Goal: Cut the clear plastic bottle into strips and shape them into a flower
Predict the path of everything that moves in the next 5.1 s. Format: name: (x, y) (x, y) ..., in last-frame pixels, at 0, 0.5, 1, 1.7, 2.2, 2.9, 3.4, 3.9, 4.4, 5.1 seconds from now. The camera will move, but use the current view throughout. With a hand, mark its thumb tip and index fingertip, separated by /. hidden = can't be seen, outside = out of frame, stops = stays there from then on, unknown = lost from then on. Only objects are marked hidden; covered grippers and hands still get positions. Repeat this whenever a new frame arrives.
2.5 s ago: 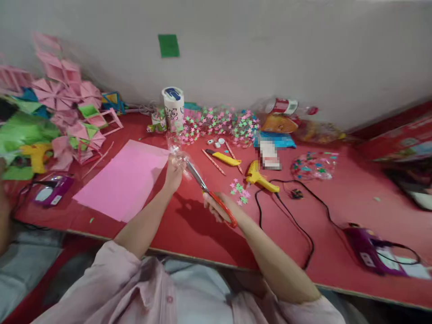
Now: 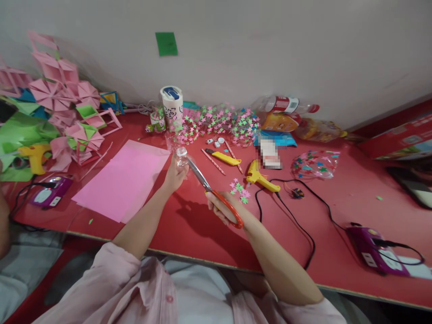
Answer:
clear plastic bottle top: hidden hidden hidden (195, 171) (198, 175) (171, 160) (175, 160) (174, 160) (173, 159) (172, 157)
right hand: (204, 191)/(213, 207) (202, 194)/(214, 207) (199, 198)/(208, 209) (206, 189)/(217, 190) (211, 194)/(214, 190) (204, 200)/(218, 204) (198, 198)/(208, 209) stops

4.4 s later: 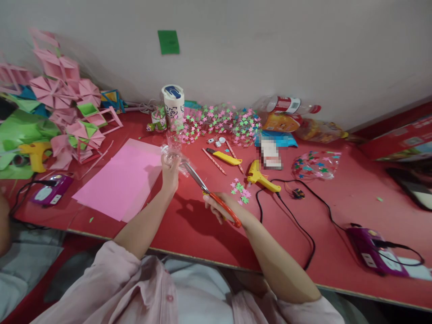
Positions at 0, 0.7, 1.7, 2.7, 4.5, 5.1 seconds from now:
clear plastic bottle top: (174, 158) (173, 156) (180, 161) (181, 160) (181, 158) (197, 172)
scissors with orange and yellow handles: (209, 193) (208, 192) (209, 193) (210, 192) (212, 191) (218, 183)
left hand: (180, 156)/(173, 152) (179, 155)/(173, 149) (185, 159)/(177, 147) (187, 161)/(181, 151) (187, 161)/(180, 151) (202, 174)/(196, 162)
right hand: (200, 195)/(208, 207) (197, 195)/(211, 207) (200, 193)/(209, 206) (199, 192)/(210, 205) (201, 193)/(212, 206) (204, 189)/(220, 192)

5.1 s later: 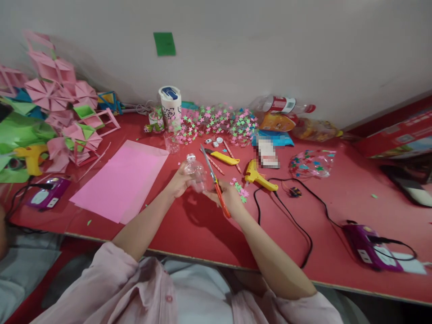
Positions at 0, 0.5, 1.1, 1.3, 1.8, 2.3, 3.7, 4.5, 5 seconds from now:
clear plastic bottle top: (195, 172) (197, 176) (197, 176) (190, 170) (170, 159) hidden (173, 159) stops
scissors with orange and yellow handles: (216, 183) (210, 185) (211, 185) (212, 187) (213, 193) (209, 193) stops
left hand: (200, 174)/(194, 162) (200, 171)/(199, 168) (202, 174)/(197, 168) (195, 168)/(189, 162) (173, 153)/(169, 152) unknown
right hand: (203, 189)/(218, 192) (208, 191)/(218, 192) (207, 190)/(218, 192) (203, 190)/(216, 194) (202, 200)/(213, 207) (199, 198)/(209, 207) (199, 201)/(212, 207) (199, 201)/(211, 207) (196, 198)/(209, 207)

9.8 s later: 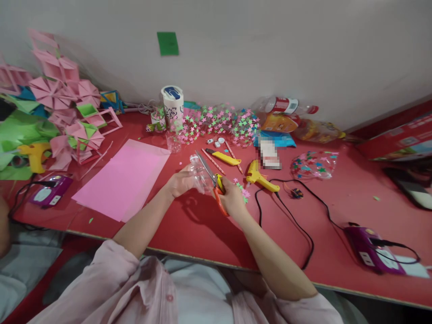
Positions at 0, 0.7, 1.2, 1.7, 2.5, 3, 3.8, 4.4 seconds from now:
clear plastic bottle top: (200, 174) (197, 175) (172, 159) (174, 159) (175, 158) (177, 158) (179, 160) (180, 160)
scissors with orange and yellow handles: (215, 183) (209, 186) (212, 192) (209, 192) stops
left hand: (197, 173)/(202, 165) (204, 177)/(200, 168) (175, 156)/(171, 151) (180, 157)/(174, 151) (181, 158)/(175, 152) (182, 158)/(175, 152) (184, 160)/(177, 149) (185, 162)/(179, 151)
right hand: (213, 190)/(221, 190) (208, 193)/(216, 193) (202, 201)/(218, 206) (200, 199)/(209, 207) (198, 196)/(210, 206) (198, 198)/(209, 206) (198, 192)/(207, 205) (198, 192)/(207, 205)

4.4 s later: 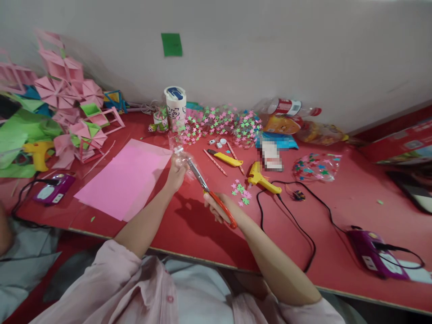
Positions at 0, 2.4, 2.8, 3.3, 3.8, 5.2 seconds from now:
clear plastic bottle top: (182, 160) (184, 160) (182, 159) (181, 160) (203, 176) (173, 160)
scissors with orange and yellow handles: (209, 193) (214, 191) (213, 190) (216, 186) (223, 184) (215, 190)
left hand: (187, 162)/(181, 151) (190, 167)/(183, 150) (188, 165)/(183, 151) (185, 159)/(179, 152) (201, 176)/(203, 168) (177, 153)/(172, 153)
right hand: (200, 193)/(208, 206) (202, 193)/(216, 206) (203, 192)/(216, 206) (204, 191)/(214, 199) (213, 187)/(220, 188) (206, 198)/(216, 204)

